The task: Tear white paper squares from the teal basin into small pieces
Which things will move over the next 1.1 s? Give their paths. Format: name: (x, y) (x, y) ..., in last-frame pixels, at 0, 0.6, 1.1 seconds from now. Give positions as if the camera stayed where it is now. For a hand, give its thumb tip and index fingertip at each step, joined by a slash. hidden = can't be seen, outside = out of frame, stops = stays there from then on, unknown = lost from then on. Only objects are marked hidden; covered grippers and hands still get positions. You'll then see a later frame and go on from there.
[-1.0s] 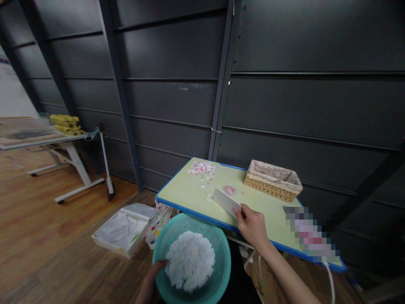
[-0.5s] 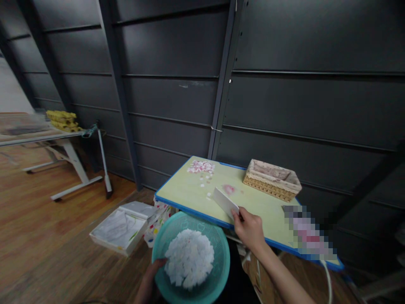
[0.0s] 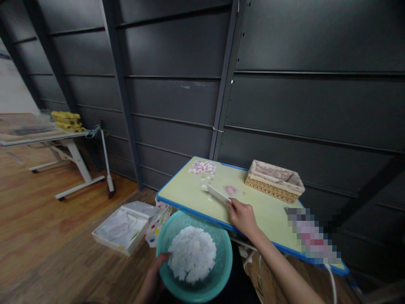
white rectangular scraper card: (219, 195) (214, 213) (215, 185)
right hand: (229, 205)/(226, 204) (228, 217)/(222, 218) (226, 187)/(226, 192)

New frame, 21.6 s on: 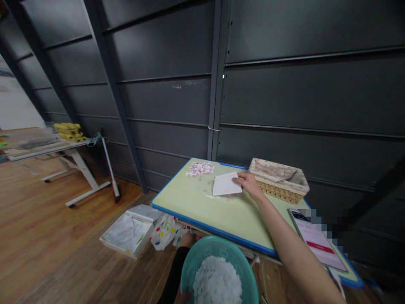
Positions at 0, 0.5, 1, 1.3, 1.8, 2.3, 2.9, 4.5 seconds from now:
teal plastic basin of white paper pieces: hidden (205, 270) (202, 263) (197, 259) (197, 258) (197, 260) (197, 260) hidden
white rectangular scraper card: (227, 184) (225, 190) (223, 194) (212, 197) (213, 197) (217, 193) (220, 193) (208, 203)
small white paper scraps: (210, 197) (210, 202) (212, 205) (210, 206) (207, 207) (207, 207) (207, 207) hidden
right hand: (234, 181)/(230, 181) (231, 185)/(228, 185) (230, 195)/(233, 191) (220, 200)/(224, 195) (220, 201)/(225, 197) (223, 194)/(230, 191) (226, 194)/(233, 191) (219, 206)/(222, 200)

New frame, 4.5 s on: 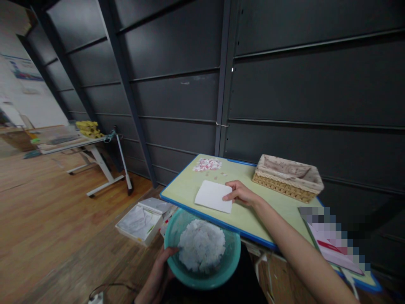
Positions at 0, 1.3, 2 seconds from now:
white rectangular scraper card: (214, 196) (238, 184) (231, 189)
right hand: (225, 200)/(229, 194) (244, 181)/(240, 175) (237, 186)/(232, 179)

